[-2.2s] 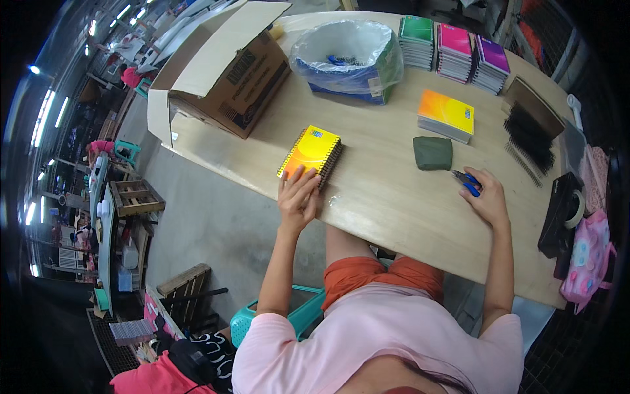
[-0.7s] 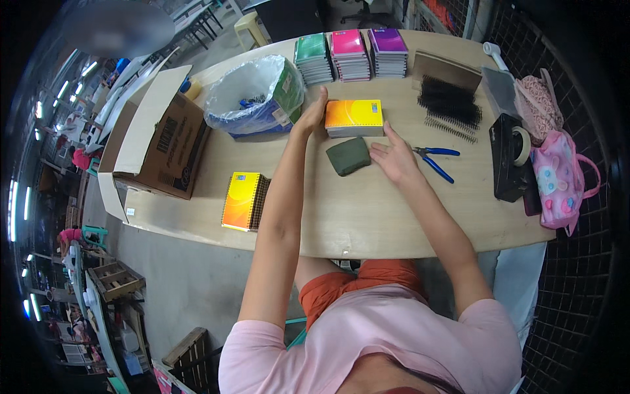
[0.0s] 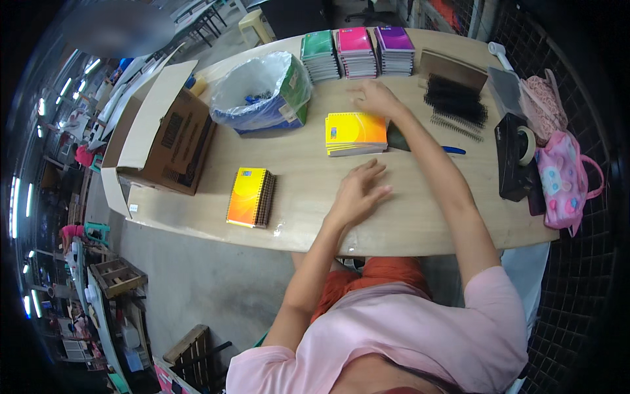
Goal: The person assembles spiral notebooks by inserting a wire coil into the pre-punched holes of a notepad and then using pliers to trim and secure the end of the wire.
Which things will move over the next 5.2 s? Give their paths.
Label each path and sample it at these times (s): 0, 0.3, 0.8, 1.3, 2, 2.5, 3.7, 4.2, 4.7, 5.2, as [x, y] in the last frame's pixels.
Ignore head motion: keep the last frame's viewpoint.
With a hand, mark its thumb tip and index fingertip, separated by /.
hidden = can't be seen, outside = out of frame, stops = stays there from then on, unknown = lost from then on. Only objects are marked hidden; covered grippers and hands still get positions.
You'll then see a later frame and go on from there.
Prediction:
dark green pad: [397, 138] [397, 138] [397, 138] [397, 138] [397, 138] [397, 138] [397, 138] [397, 138] [400, 119] [406, 127]
yellow-orange notepad: [356, 128] [356, 128] [339, 131] [340, 184] [363, 182] [345, 185] [343, 186] [343, 187] [340, 193] [342, 194]
black wire coil: hidden hidden hidden hidden [400, 166] [395, 170] [398, 175] [397, 180] [400, 186] [402, 191]
left hand: [378, 184]/[370, 163] [307, 121]/[298, 118] [321, 128]/[314, 126] [318, 197]/[321, 178] [337, 187]/[331, 184] [341, 188]/[333, 185] [342, 187]/[333, 185] [342, 188]/[333, 186] [341, 192]/[333, 189] [349, 194]/[336, 189]
right hand: [343, 106]/[340, 98] outside/[194, 380] [363, 246]/[338, 212] [436, 130]/[435, 123] [388, 173]/[385, 165] [390, 177]/[386, 170] [374, 187]/[371, 175] [372, 187]/[374, 175] [405, 122]/[400, 104] [404, 146]/[404, 128]

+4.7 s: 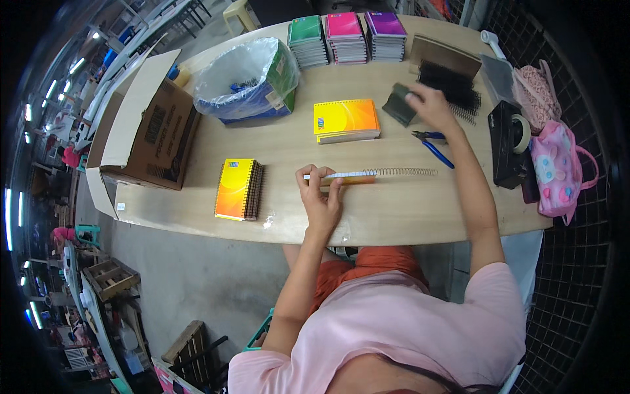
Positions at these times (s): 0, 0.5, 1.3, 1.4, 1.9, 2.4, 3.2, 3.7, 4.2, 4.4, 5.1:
blue-handled pliers: [431, 141] [431, 141] [431, 141] [431, 141] [431, 141] [431, 141] [431, 141] [431, 141] [433, 143] [422, 146] [356, 176]
dark green pad: [400, 104] [406, 112] [364, 164] [369, 154] [357, 151] [346, 162] [409, 107] stops
yellow-orange notepad: [342, 178] [343, 179] [352, 179] [354, 180] [350, 180] [355, 187] [359, 194] [360, 194] [361, 196] [361, 198] [357, 216]
black wire coil: [401, 172] [402, 178] [387, 179] [384, 182] [370, 175] [363, 180] [369, 176] [369, 179] [369, 182] [370, 185] [370, 205]
left hand: [339, 177]/[330, 175] [347, 180]/[334, 174] [349, 178]/[330, 169] [351, 179]/[330, 169] [333, 179]/[317, 162] [325, 178]/[309, 162] [336, 184]/[318, 159] [342, 184]/[335, 168] [336, 180]/[335, 175] [338, 180]/[337, 177] [341, 190]/[340, 188]
right hand: [405, 107]/[400, 89] [404, 132]/[404, 114] [376, 167]/[367, 160] [376, 161]/[363, 158] [367, 156]/[358, 153] [359, 163]/[351, 158] [352, 182]/[357, 169] [354, 183]/[358, 170] [435, 152]/[440, 135] [422, 156]/[425, 137] [370, 182]/[356, 167]

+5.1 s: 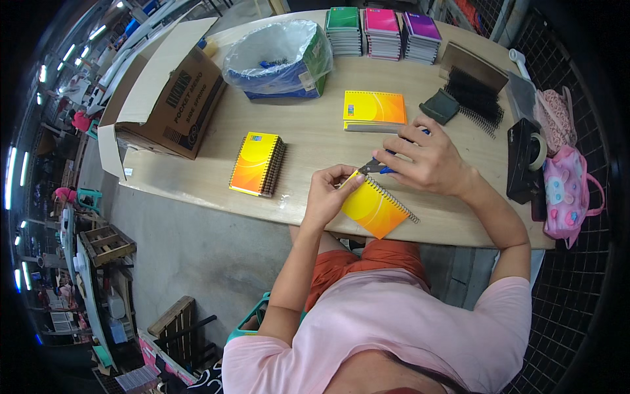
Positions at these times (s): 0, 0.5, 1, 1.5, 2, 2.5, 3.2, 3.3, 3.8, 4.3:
blue-handled pliers: [384, 164] [424, 141] [402, 171] [407, 162] [395, 164] [394, 162] [398, 174] [409, 164] [440, 143] [452, 144]
yellow-orange notepad: [374, 206] [372, 182] [375, 180] [376, 203] [375, 205] [373, 203] [373, 202] [374, 189] [288, 61] [376, 166]
black wire coil: [389, 196] [380, 166] [383, 163] [384, 194] [384, 196] [381, 191] [382, 191] [384, 177] [291, 44] hidden
left hand: [362, 177]/[361, 176] [356, 172]/[354, 166] [370, 167]/[363, 149] [366, 175]/[369, 151] [367, 181]/[369, 157] [363, 173]/[361, 153] [366, 172]/[360, 153] [359, 155]/[351, 136] [264, 38]/[260, 33] [353, 185]/[358, 184]
right hand: [394, 172]/[384, 155] [407, 161]/[407, 138] [385, 187]/[395, 164] [406, 171]/[407, 147] [402, 166]/[396, 150] [406, 165]/[392, 141] [397, 190]/[390, 173] [403, 183]/[395, 160] [433, 152]/[441, 129] [409, 154]/[385, 145]

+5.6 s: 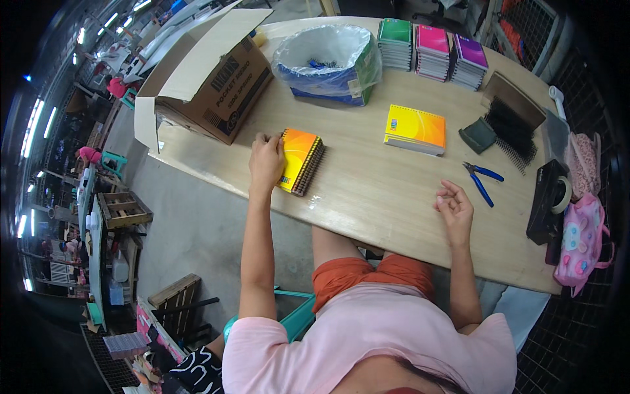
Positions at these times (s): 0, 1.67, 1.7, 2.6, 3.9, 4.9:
yellow-orange notepad: [415, 125] [413, 181] [415, 184] [409, 185] [407, 174] [411, 182]
black wire coil: hidden hidden hidden hidden [513, 182] [483, 170]
left hand: [280, 141]/[280, 136] [389, 183]/[404, 172] [391, 183]/[404, 173] [395, 179]/[395, 174] [388, 157]/[383, 148] [395, 173]/[392, 166]
right hand: [437, 200]/[442, 181] [453, 156]/[452, 146] [473, 155]/[473, 148] [512, 156]/[517, 154] [493, 159]/[497, 151] [480, 170]/[480, 158]

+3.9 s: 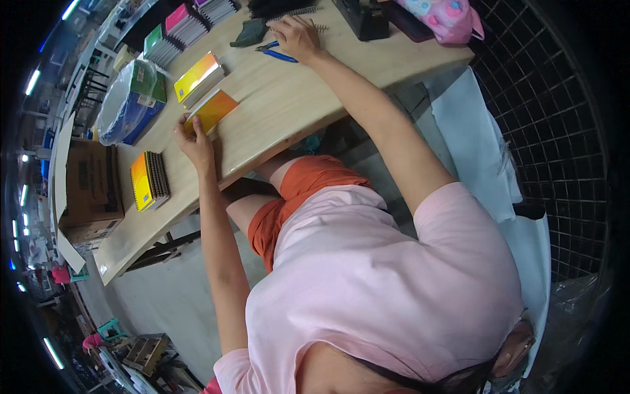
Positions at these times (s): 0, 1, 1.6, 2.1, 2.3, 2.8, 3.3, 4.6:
dark green pad: [249, 33] [249, 33] [249, 33] [249, 33] [249, 33] [249, 33] [244, 37] [206, 98]
yellow-orange notepad: [211, 111] [213, 113] [217, 119] [215, 118] [215, 119] [216, 119] [217, 121] [222, 121]
black wire coil: [307, 27] [259, 46] [242, 77] [244, 78] [244, 79] [244, 81] [251, 85] [236, 107]
left hand: [195, 116]/[190, 115] [204, 120]/[199, 118] [209, 125]/[204, 123] [206, 122]/[201, 121] [207, 123]/[203, 122] [209, 123]/[203, 121] [216, 120]/[202, 121] [219, 122]/[197, 122]
right hand: [271, 33]/[266, 25] [257, 49]/[250, 43] [237, 90]/[230, 89] [235, 93]/[231, 87] [232, 96]/[229, 88] [230, 100]/[227, 90] [250, 49]/[243, 36] [215, 103]/[220, 96]

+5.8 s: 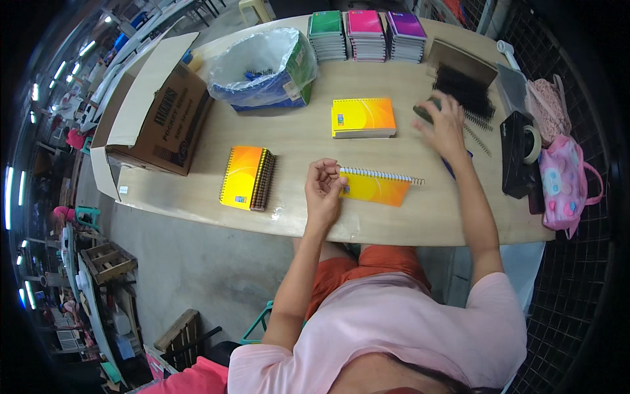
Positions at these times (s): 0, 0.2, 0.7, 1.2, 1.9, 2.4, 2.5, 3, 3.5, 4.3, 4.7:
blue-handled pliers: [450, 163] [450, 163] [434, 141] [439, 139] [363, 165] [370, 173] [378, 163] [396, 174] [411, 173] [375, 168] [376, 174]
yellow-orange notepad: [374, 188] [378, 189] [376, 187] [374, 193] [373, 204] [371, 201] [374, 195] [367, 177] [361, 193] [370, 209] [369, 215]
black wire coil: [382, 175] [383, 174] [382, 171] [381, 176] [380, 187] [379, 184] [379, 176] [387, 167] [362, 176] [376, 198] [378, 204]
left hand: [346, 178]/[334, 161] [353, 179]/[339, 162] [350, 179]/[334, 160] [346, 178]/[326, 155] [345, 182]/[324, 159] [347, 182]/[322, 159] [346, 179]/[322, 157] [377, 205]/[379, 191] [343, 169]/[331, 153] [353, 184]/[354, 155] [357, 188]/[359, 163]
right hand: [414, 126]/[421, 109] [369, 179]/[376, 162] [419, 144]/[427, 134] [439, 146]/[440, 129] [376, 175]/[367, 156] [380, 179]/[376, 158] [383, 167]/[381, 147] [381, 176]/[382, 162] [405, 186]/[410, 158] [386, 178]/[376, 151] [387, 177]/[383, 158]

